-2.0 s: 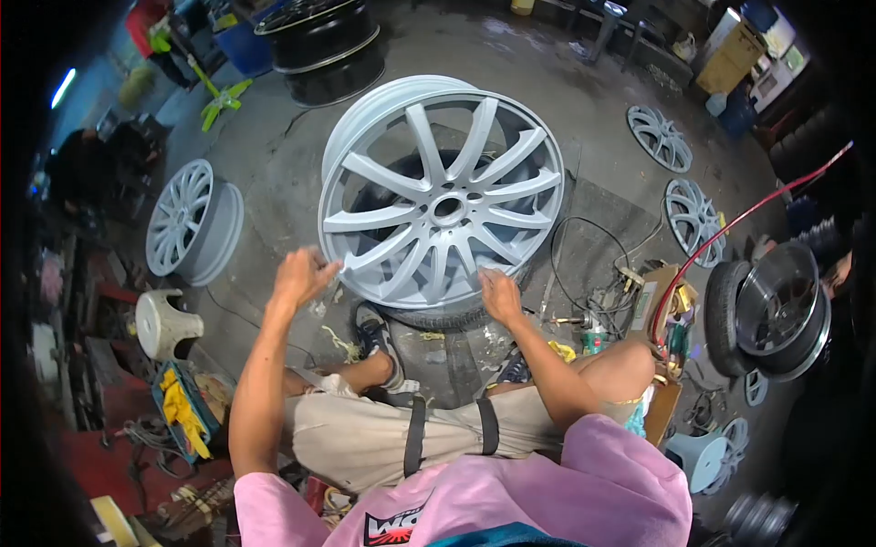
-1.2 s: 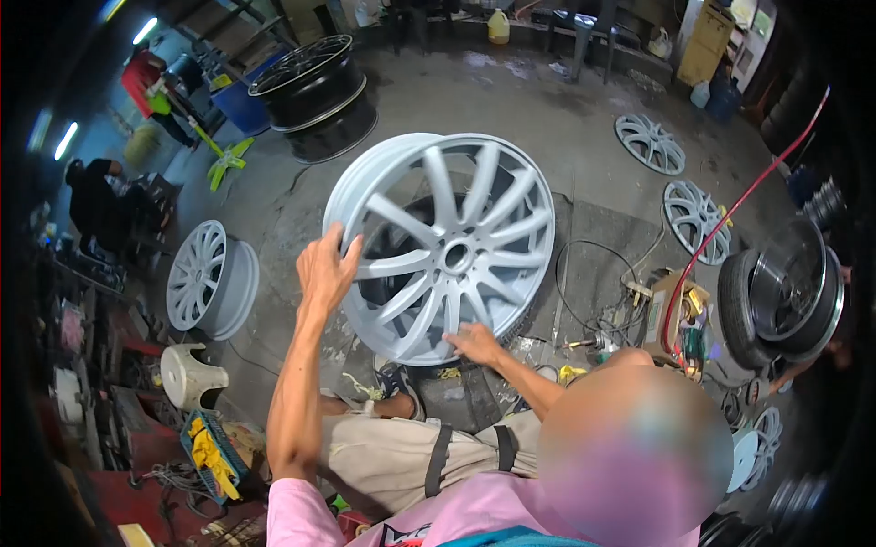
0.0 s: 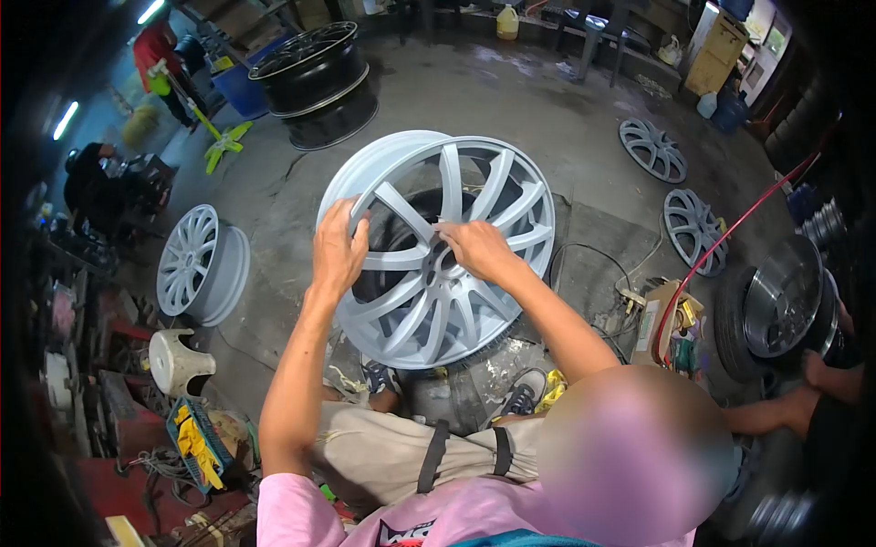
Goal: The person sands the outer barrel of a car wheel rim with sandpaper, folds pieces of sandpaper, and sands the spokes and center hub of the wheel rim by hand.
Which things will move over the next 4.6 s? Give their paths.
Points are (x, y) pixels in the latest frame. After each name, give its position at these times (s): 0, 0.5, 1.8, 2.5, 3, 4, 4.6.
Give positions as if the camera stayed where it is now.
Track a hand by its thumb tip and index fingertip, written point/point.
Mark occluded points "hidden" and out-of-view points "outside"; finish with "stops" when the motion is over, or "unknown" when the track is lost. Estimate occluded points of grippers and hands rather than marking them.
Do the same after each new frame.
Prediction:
small folded piece of sandpaper: (438, 227) (442, 229) (430, 208) (404, 193) (409, 187) (440, 192) (482, 192)
left hand: (363, 221)/(361, 202) (361, 219)/(360, 197) (362, 221)/(360, 198) (363, 220)/(359, 197) (366, 215)/(361, 188) (419, 229)/(411, 225) (390, 207)/(394, 179)
right hand: (446, 237)/(438, 228) (449, 243)/(440, 231) (422, 221)/(415, 207) (396, 218)/(400, 188) (406, 206)/(405, 196) (462, 216)/(454, 209) (503, 204)/(491, 185)

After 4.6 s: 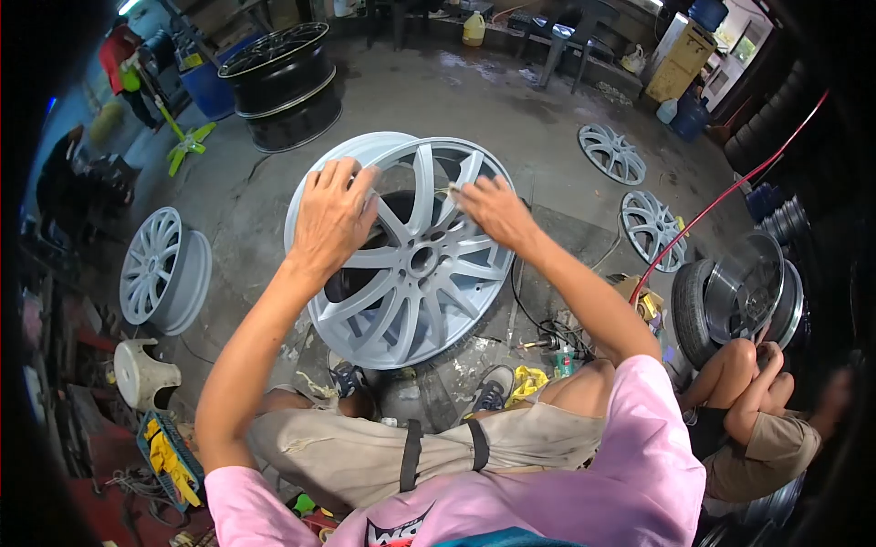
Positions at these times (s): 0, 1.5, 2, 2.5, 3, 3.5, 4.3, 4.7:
light gray multi-spoke wheel rim: (405, 250) (421, 251) (428, 251) (429, 251) (416, 252) (411, 252) (410, 253) (403, 253)
small folded piece of sandpaper: (453, 191) (439, 178) (440, 189) (439, 174) (487, 282) (470, 293) (435, 325) (459, 209)
left hand: (369, 203)/(375, 176) (342, 211)/(319, 217) (342, 206)/(324, 213) (336, 203)/(323, 215) (296, 208)/(294, 232) (325, 292)/(316, 305) (351, 194)/(326, 204) (392, 299)/(383, 267)
right hand: (473, 203)/(462, 185) (438, 179)/(434, 192) (437, 192)/(434, 209) (437, 178)/(431, 196) (492, 274)/(479, 275) (472, 295)/(465, 291) (436, 318)/(433, 327) (470, 218)/(463, 201)

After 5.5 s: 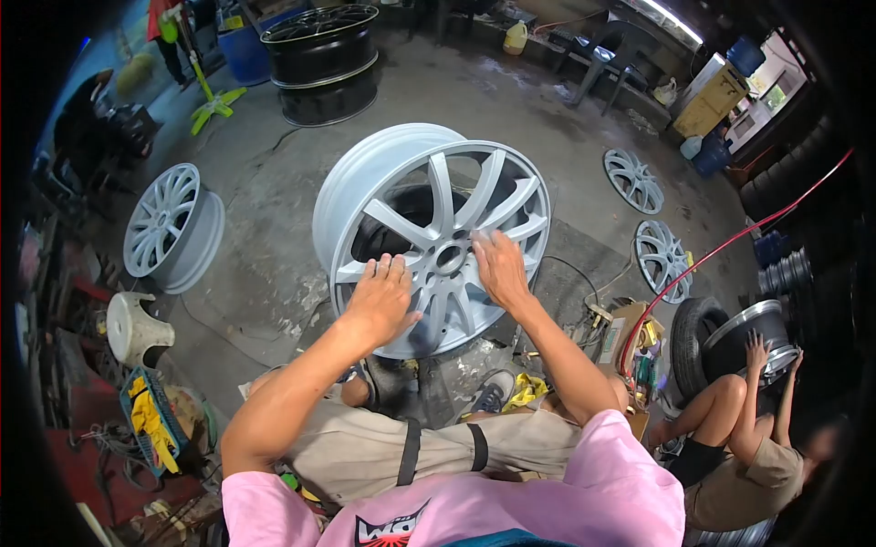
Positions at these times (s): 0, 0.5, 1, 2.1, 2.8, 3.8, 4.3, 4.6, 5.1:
light gray multi-spoke wheel rim: (435, 243) (437, 245) (442, 245) (457, 246) (465, 248) (441, 245) (444, 249) (434, 248) (434, 248)
small folded piece of sandpaper: (479, 237) (462, 222) (467, 213) (460, 221) (462, 183) (472, 204) (473, 186) (485, 165) (450, 233)
left hand: (414, 315)/(404, 269) (424, 262)/(420, 239) (428, 258)/(425, 234) (439, 264)/(433, 240) (443, 253)/(437, 239) (453, 229)/(447, 223) (429, 189)/(432, 173) (383, 194)/(376, 173) (385, 196)/(387, 171)
right hand: (475, 254)/(475, 242) (460, 229)/(455, 224) (473, 222)/(465, 221) (458, 225)/(450, 213) (454, 203)/(453, 185) (494, 217)/(481, 189) (488, 207)/(475, 185) (503, 192)/(484, 169) (466, 253)/(454, 233)

